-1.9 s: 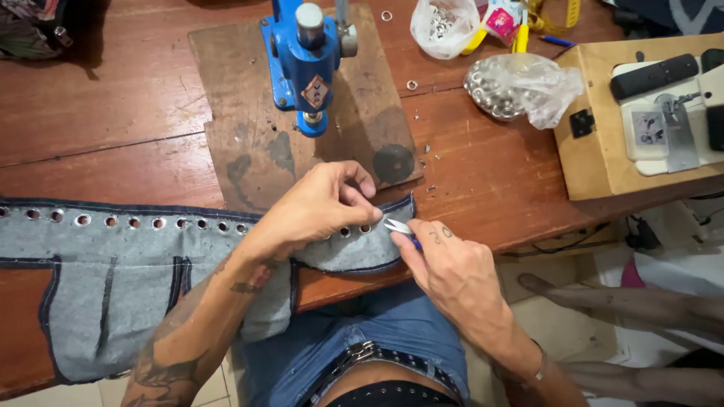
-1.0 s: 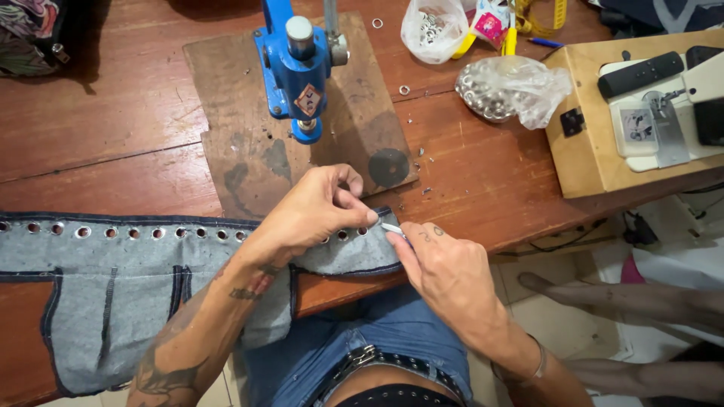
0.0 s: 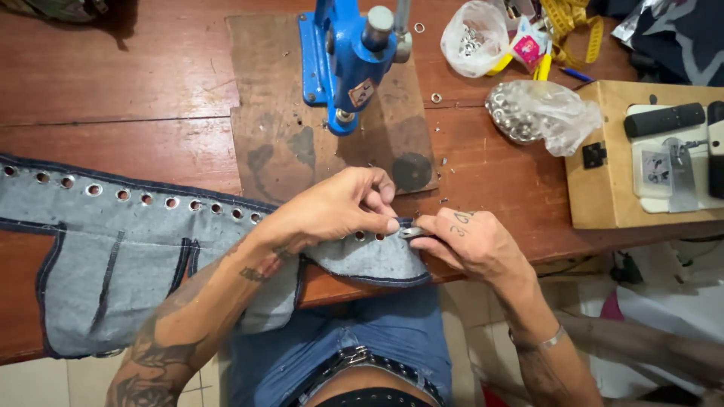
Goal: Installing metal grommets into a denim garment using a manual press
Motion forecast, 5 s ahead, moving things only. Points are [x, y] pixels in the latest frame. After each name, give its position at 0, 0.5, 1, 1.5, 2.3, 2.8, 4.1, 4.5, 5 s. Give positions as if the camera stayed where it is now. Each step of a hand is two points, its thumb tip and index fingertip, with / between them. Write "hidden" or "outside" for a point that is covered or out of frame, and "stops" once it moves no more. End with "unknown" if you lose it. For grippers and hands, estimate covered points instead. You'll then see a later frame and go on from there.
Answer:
denim garment with grommets: [206, 249] [206, 248] [208, 245] [207, 247] [205, 247] [199, 252] [178, 250] stops
blue thread snips: [414, 232] [411, 232] [440, 234] [420, 235] [502, 184] stops
left hand: [396, 231]/[393, 204] [397, 231]/[395, 206] [398, 232]/[393, 205] [395, 230]/[391, 205] [400, 237]/[401, 201] [364, 225]/[371, 210] [360, 218]/[360, 205] stops
right hand: [418, 239]/[416, 223] [415, 238]/[412, 227] [427, 240]/[428, 227] [410, 242]/[414, 231] [404, 223]/[414, 176] [576, 146]/[581, 136] [547, 117]/[552, 105] [536, 132]/[536, 128] [546, 116]/[552, 112]

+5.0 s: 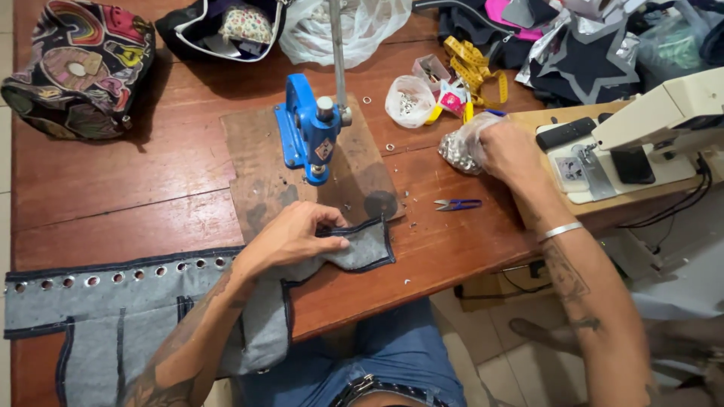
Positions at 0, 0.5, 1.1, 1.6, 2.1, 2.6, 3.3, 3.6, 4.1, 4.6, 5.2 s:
denim garment with grommets: [201, 297] [202, 299] [198, 298] [197, 296] [199, 295] [200, 293] [195, 293] [194, 289] [216, 276] [181, 271] [190, 269]
silver metal grommet: hidden hidden hidden hidden hidden [492, 142] [316, 171] [314, 168] [314, 168] hidden hidden
left hand: [346, 247]/[344, 239] [348, 248]/[344, 242] [346, 247]/[342, 241] [345, 247]/[342, 239] [346, 246]/[343, 240] [347, 244]/[341, 238] [344, 246]/[341, 239] [342, 247]/[341, 241] [309, 199]/[307, 189] [303, 163]/[295, 165] [304, 162]/[299, 165]
right hand: [479, 147]/[484, 143] [477, 160]/[475, 153] [482, 143]/[476, 144] [455, 150]/[461, 139] [485, 141]/[489, 134] [489, 145]/[494, 128] [312, 173]/[325, 168] [344, 226]/[339, 202] [331, 179]/[331, 180] [322, 149]/[322, 154] [318, 155]/[319, 156]

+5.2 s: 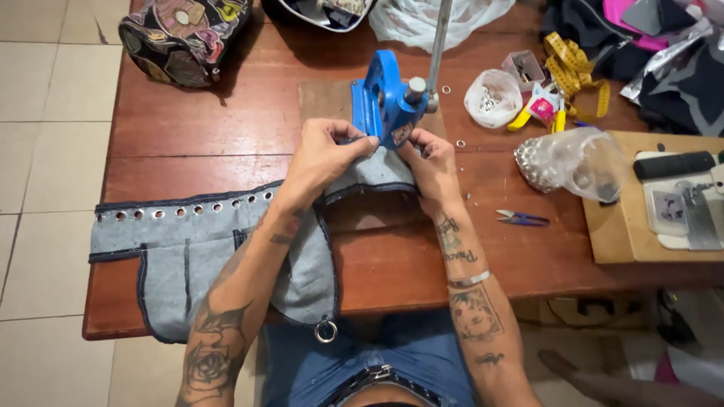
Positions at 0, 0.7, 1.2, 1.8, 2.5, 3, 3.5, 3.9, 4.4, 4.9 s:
small silver washer ring: hidden hidden hidden hidden hidden hidden [442, 116] [441, 112] [440, 107] [413, 153]
left hand: [377, 145]/[370, 146] [386, 156]/[383, 143] [388, 159]/[384, 143] [391, 155]/[393, 136] [391, 155]/[390, 146] [388, 159]/[389, 150] [389, 157]/[385, 153] [390, 157]/[385, 154] [388, 159]/[385, 150] [389, 157]/[386, 146]
right hand: [391, 140]/[390, 141] [394, 140]/[398, 139] [398, 141]/[401, 141] [396, 142]/[407, 136] [396, 144]/[409, 141] [423, 118]/[439, 98] [440, 115]/[445, 122] [425, 110]/[430, 109] [431, 108]/[430, 106] [419, 168]/[419, 166]

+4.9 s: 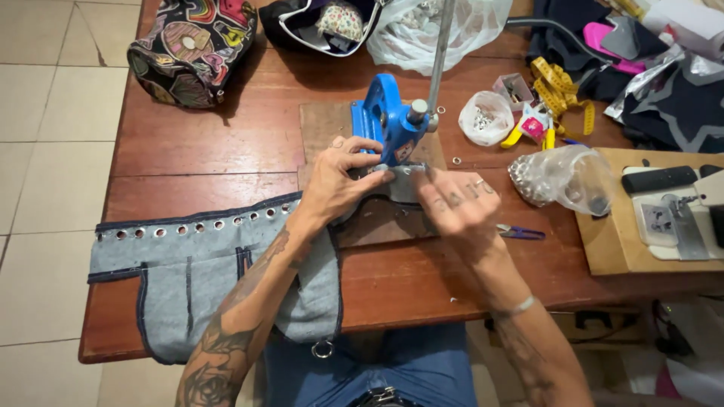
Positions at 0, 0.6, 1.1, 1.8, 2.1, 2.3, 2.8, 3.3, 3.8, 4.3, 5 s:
left hand: [390, 175]/[387, 164] [389, 177]/[391, 160] [390, 180]/[392, 162] [388, 175]/[392, 160] [387, 175]/[389, 158] [385, 172]/[389, 156] [394, 187]/[384, 140] [388, 191]/[385, 151] [385, 176]/[386, 164] stops
right hand: [420, 186]/[420, 184] [400, 171]/[394, 175] [390, 174]/[391, 165] [392, 173]/[394, 161] [392, 179]/[395, 168] [391, 179]/[393, 167] [393, 180]/[396, 166] [391, 179]/[393, 160] [391, 176]/[391, 167] stops

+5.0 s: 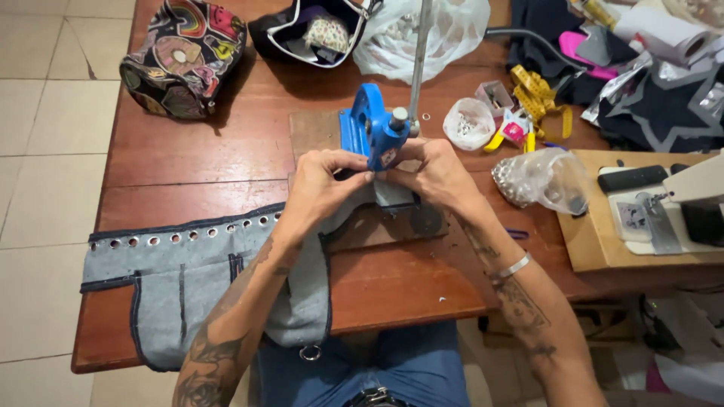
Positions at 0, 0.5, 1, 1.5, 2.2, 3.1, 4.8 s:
metal lever of the blue grommet press: [421, 54] [421, 54] [461, 96] [433, 164] [435, 162] [424, 181] hidden
left hand: [369, 179]/[370, 168] [371, 177]/[371, 169] [368, 177]/[369, 168] [355, 158]/[353, 154] [357, 184]/[340, 190] [327, 131]/[333, 129] [341, 148]/[338, 168]
right hand: [379, 181]/[380, 171] outside [573, 11]/[493, 35] [527, 233]/[485, 248] [518, 246]/[484, 260] [410, 254]/[453, 289] unknown

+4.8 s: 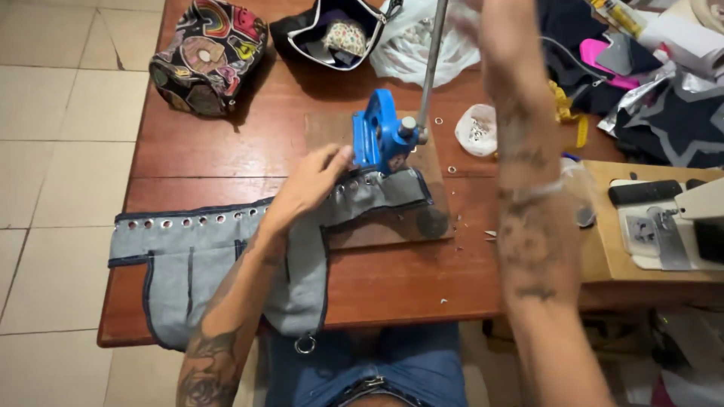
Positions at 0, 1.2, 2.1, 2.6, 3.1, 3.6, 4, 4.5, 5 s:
denim garment with grommets: [258, 240] [274, 284] [266, 286] [270, 289] [263, 290] [278, 289] [271, 288] stops
blue thread snips: [492, 235] [492, 235] [492, 235] [492, 235] [492, 235] [504, 243] [515, 259] [448, 277] [437, 273]
left hand: [350, 150]/[347, 169] [399, 251]/[396, 252] [399, 261]/[395, 259] [388, 273]/[384, 264] [391, 263]/[392, 256] [422, 246]/[412, 258] [416, 243]/[411, 252] [418, 257]/[412, 259] [416, 256]/[410, 264]

